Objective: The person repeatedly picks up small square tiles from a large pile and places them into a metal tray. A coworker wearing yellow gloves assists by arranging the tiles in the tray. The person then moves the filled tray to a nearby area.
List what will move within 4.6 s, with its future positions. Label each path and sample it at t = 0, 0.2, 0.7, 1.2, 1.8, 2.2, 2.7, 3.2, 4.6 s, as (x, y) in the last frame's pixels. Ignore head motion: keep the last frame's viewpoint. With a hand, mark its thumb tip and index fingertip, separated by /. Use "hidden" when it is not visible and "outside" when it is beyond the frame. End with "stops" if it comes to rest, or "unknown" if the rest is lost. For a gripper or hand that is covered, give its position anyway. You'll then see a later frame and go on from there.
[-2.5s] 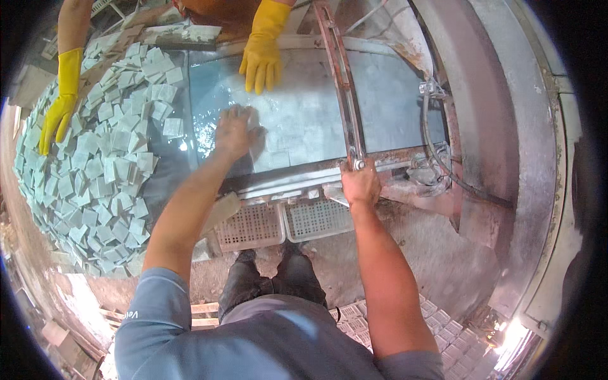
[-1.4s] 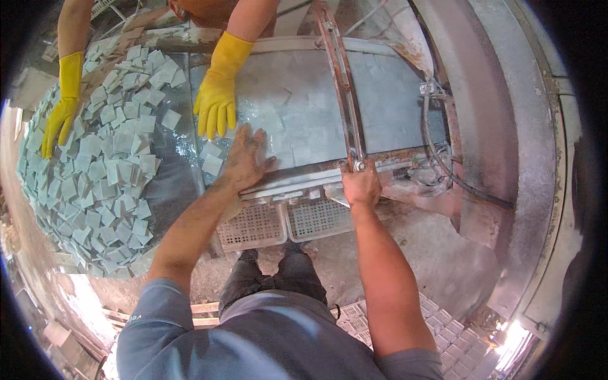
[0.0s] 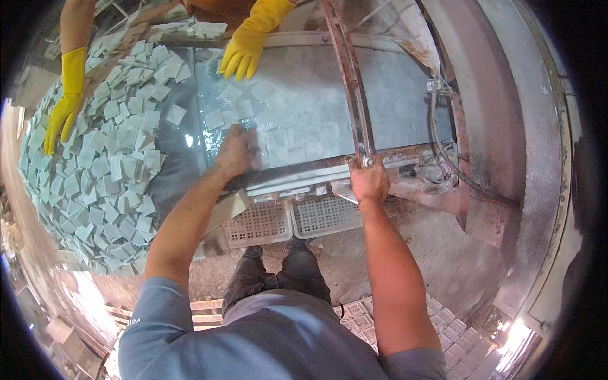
small pale green square tile: (250, 140) (258, 152) hidden hidden hidden hidden hidden hidden hidden
left hand: (252, 149)/(251, 133) (257, 149)/(254, 130) (239, 136)/(230, 117) (237, 141)/(235, 126) (250, 130)/(245, 119) (248, 135)/(248, 118) (243, 169)/(238, 148) (221, 145)/(214, 114) (270, 155)/(267, 120)

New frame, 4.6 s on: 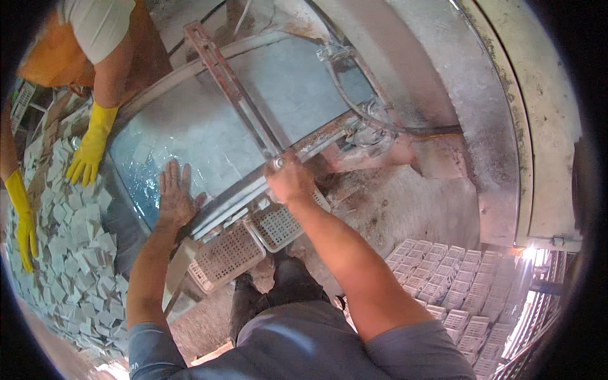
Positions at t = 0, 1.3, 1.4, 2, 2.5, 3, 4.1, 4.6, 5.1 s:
left hand: (201, 193)/(185, 163) (239, 324)/(222, 325) (252, 354)/(242, 360) (184, 333)/(172, 333) (123, 210)/(100, 193) (126, 214)/(99, 207) (184, 224)/(173, 205) (182, 204)/(172, 187) (187, 208)/(176, 193)
right hand: (268, 171)/(288, 159) (254, 160)/(260, 141) (252, 168)/(254, 149) (282, 154)/(294, 141) (281, 157)/(297, 152) (278, 157)/(296, 148) (279, 166)/(294, 155) (279, 167)/(296, 154) (273, 167)/(290, 154)

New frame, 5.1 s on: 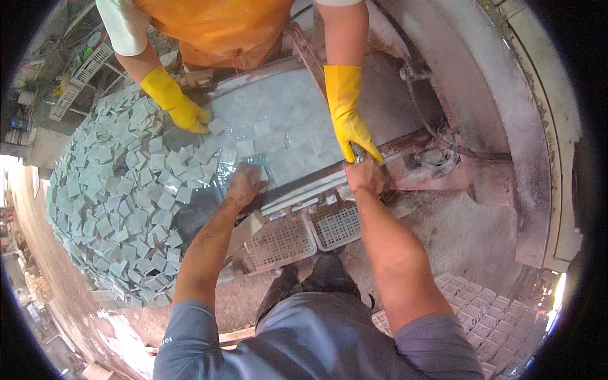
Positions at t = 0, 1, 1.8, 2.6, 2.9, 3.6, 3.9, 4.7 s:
left hand: (260, 187)/(252, 171) (266, 182)/(255, 157) (250, 182)/(240, 170) (248, 169)/(243, 155) (262, 163)/(255, 145) (260, 195)/(260, 177) (250, 196)/(247, 182) (214, 168)/(199, 153)

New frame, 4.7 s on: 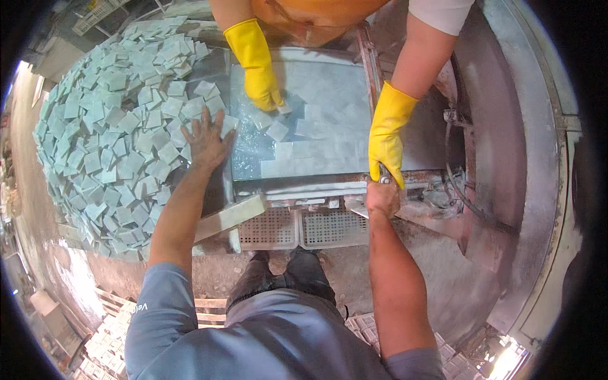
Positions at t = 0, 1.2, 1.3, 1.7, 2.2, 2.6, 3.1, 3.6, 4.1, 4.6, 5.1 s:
small pale green square tile: hidden hidden hidden (224, 166) (224, 166) (224, 166) (224, 166) (224, 166) (224, 166) (222, 155) (241, 172)
small pale green square tile: hidden hidden hidden hidden hidden hidden hidden hidden (213, 126) (256, 132) (266, 133)
left hand: (231, 133)/(220, 112) (256, 146)/(259, 137) (249, 145)/(254, 136) (262, 150)/(262, 136) (280, 161)/(283, 149) (269, 142)/(274, 131) (271, 140)/(272, 135) (253, 172)/(257, 163) (198, 138)/(179, 121) (270, 152)/(253, 132) (241, 140)/(236, 122)

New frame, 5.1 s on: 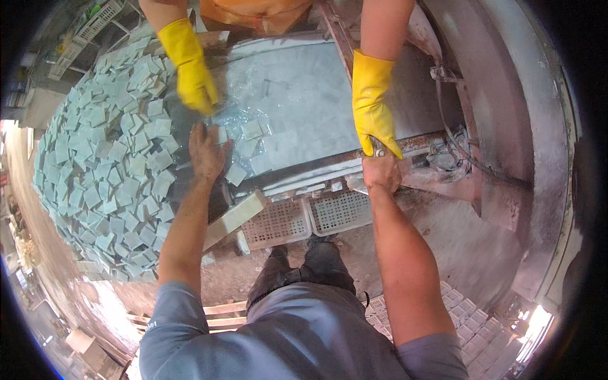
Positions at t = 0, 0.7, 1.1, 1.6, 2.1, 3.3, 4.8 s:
left hand: (228, 143)/(220, 126) (258, 133)/(249, 125) (243, 129)/(238, 118) (271, 141)/(257, 117) (260, 145)/(259, 121) (252, 167)/(248, 142) (251, 178)/(242, 142)

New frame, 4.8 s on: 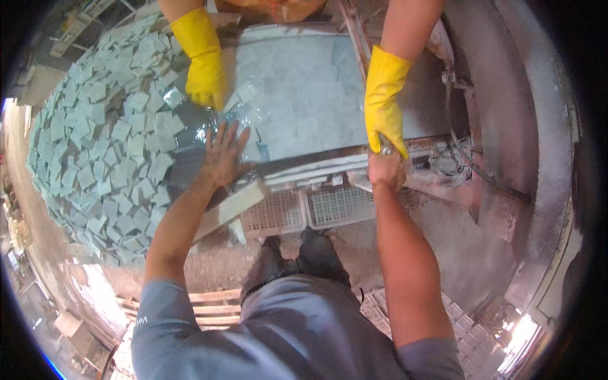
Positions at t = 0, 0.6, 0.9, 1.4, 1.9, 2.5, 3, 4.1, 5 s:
left hand: (253, 167)/(246, 130) (261, 147)/(252, 126) (228, 136)/(219, 120) (247, 155)/(244, 123) (239, 164)/(247, 145) (229, 168)/(229, 153) (230, 126)/(239, 119) (232, 141)/(235, 127) (260, 160)/(250, 145)

